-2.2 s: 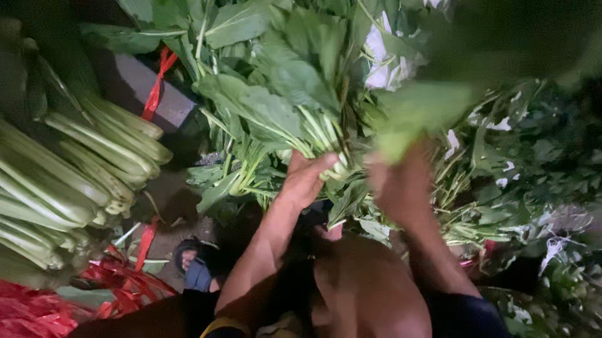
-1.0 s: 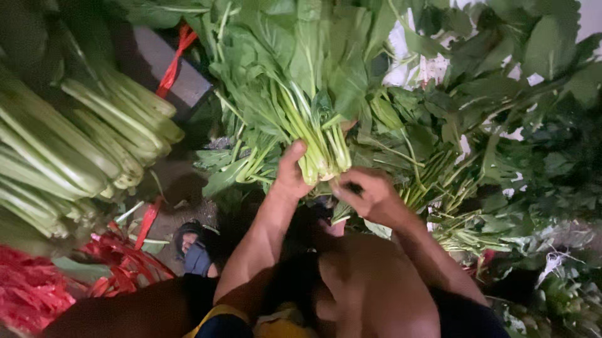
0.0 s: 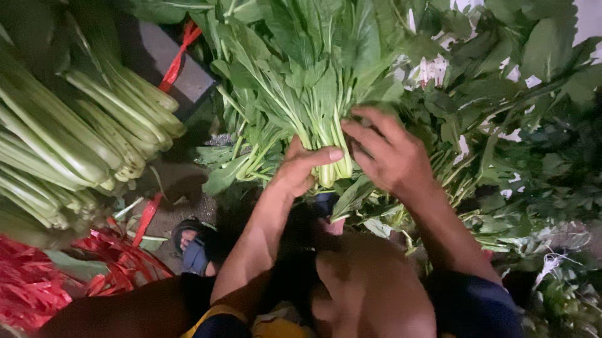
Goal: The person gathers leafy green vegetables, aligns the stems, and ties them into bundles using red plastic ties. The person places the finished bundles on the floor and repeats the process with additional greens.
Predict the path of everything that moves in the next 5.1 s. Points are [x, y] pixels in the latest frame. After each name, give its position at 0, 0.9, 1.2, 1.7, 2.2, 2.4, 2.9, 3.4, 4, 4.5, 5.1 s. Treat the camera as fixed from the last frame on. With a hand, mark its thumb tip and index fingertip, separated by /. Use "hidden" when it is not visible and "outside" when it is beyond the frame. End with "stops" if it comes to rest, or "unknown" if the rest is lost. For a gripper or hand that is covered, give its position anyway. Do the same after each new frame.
thick bunch of leafy greens: [312, 105] [299, 88] [346, 55] outside [31, 73] [18, 80] [43, 89] [59, 88] [51, 104] stops
left hand: [333, 151]/[324, 121] [326, 140]/[317, 107] [354, 132]/[313, 93] outside outside outside [5, 133]/outside [46, 135]/outside [17, 239]/outside unknown
right hand: [359, 149]/[358, 132] [371, 178]/[357, 152] [375, 89]/[347, 85] outside outside outside/[14, 38] outside outside [202, 8]/outside [354, 109]/[355, 95] outside

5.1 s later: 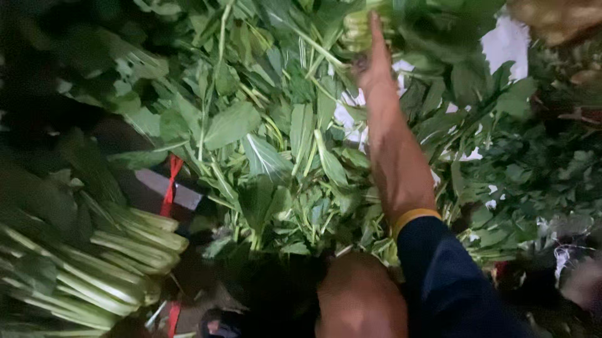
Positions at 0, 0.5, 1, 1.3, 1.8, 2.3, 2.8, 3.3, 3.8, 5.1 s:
bunch of broad-leaved greens: hidden hidden hidden hidden hidden outside [313, 152] [283, 148] [276, 151] [285, 159]
handful of pale-stemmed greens: [381, 28] [385, 36] [427, 123] [419, 121] [449, 127] [419, 120] stops
left hand: [135, 330]/[124, 321] [342, 111]/[345, 81] [291, 119]/[275, 98] [306, 150]/[299, 126] [294, 196]/[292, 179] [333, 221]/[337, 202] [324, 195]/[321, 176] [300, 193]/[296, 164] [293, 195]/[280, 183] [301, 186]/[303, 174]
right hand: [375, 8]/[360, 19] [393, 2]/outside [440, 119]/[442, 115] [402, 142]/[427, 122] [472, 144]/[485, 133] outside [335, 243]/[336, 240] [314, 193]/[313, 179] [309, 222]/[305, 203] [406, 148]/[415, 124]

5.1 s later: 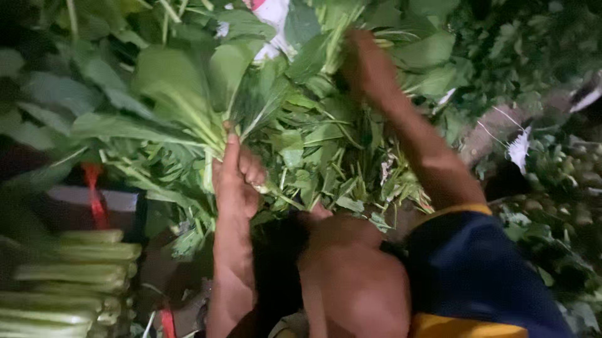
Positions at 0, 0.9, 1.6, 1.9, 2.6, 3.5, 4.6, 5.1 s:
bunch of broad-leaved greens: [207, 113] [191, 125] [188, 60] [194, 90] [240, 102] [217, 123] [228, 116] [239, 110]
left hand: [233, 137]/[236, 126] [256, 157]/[247, 146] [219, 102]/[225, 98] [220, 111]/[228, 106] [260, 135]/[267, 129] [256, 135]/[253, 131] [267, 134]/[266, 120] [272, 129]/[263, 119]
right hand: [340, 68]/[341, 37] [361, 110]/[357, 102] [404, 22]/[412, 4] [363, 13]/outside [285, 151]/[281, 136] [374, 68]/[360, 74] [309, 78]/[307, 90] [275, 155]/[273, 141]

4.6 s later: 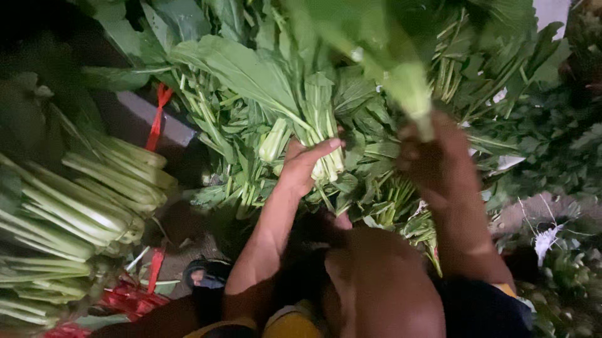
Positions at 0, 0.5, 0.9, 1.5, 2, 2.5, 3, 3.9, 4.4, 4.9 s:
bunch of broad-leaved greens: [296, 108] [307, 106] [309, 102] [349, 5] outside outside outside [63, 212] stops
left hand: [337, 144]/[336, 129] [342, 141]/[332, 127] [342, 136]/[334, 123] [269, 150]/outside outside outside outside outside [252, 267]/[257, 223] [347, 176]/[349, 148]
right hand: [420, 118]/[405, 126] [339, 168]/[342, 154] [359, 173]/[367, 167] [301, 42]/[289, 27] outside outside outside outside [325, 150]/[322, 136] [395, 62]/[415, 62]

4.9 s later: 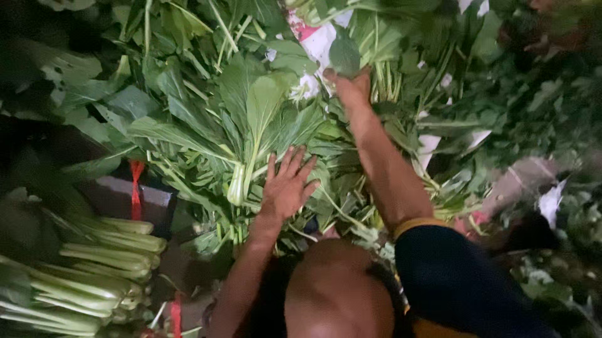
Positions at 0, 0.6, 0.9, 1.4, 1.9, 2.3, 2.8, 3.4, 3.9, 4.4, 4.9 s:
small bunch of leafy greens: hidden [424, 91] [401, 116] [244, 153] [255, 153] [223, 163] [214, 161] [223, 147] [208, 157] [179, 148] [152, 92]
left hand: [318, 182]/[313, 155] [304, 179]/[304, 161] [337, 182]/[326, 154] [277, 172]/[283, 171] [294, 179]/[305, 170] [269, 202]/[275, 171] [257, 196]/[264, 174] [273, 172]/[274, 152] [268, 167]/[268, 149] [237, 142]/[215, 130] [223, 199]/[117, 156]
right hand: [328, 67]/[352, 59] [391, 119]/[390, 110] [337, 188]/[343, 168] [330, 94]/[339, 86] [379, 165]/[395, 138] [367, 71]/[369, 67] [344, 27]/[350, 17] [476, 63]/[498, 47] [295, 190]/[275, 179] [314, 154]/[313, 157] [255, 101]/[252, 80]

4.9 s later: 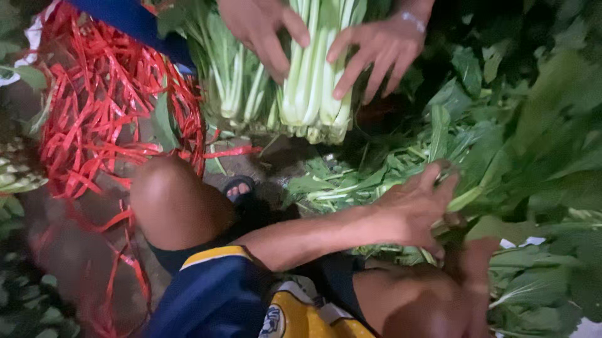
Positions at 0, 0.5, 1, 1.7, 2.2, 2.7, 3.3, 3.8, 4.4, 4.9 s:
red plastic tie: [235, 151] [235, 151] [235, 151] [235, 151] [235, 151] [235, 151] [235, 151] [391, 105] [390, 82] [215, 39]
left hand: [438, 258]/[453, 167] [259, 81]/[210, 56] [270, 116]/[243, 94] [288, 132]/[266, 80] [285, 108]/[259, 64] [263, 96]/[220, 48] [225, 98]/[234, 111] [196, 73]/[214, 77] [159, 71]/[177, 79] [226, 56]/[232, 65]
right hand: [459, 224]/[468, 213] [471, 165]/[472, 155] [313, 110]/[356, 70] [304, 109]/[328, 65] [328, 79]/[358, 40] [372, 61]/[398, 33] [435, 101]/[425, 102] [401, 87]/[400, 110] [414, 84]/[414, 93] [375, 91]/[366, 94]

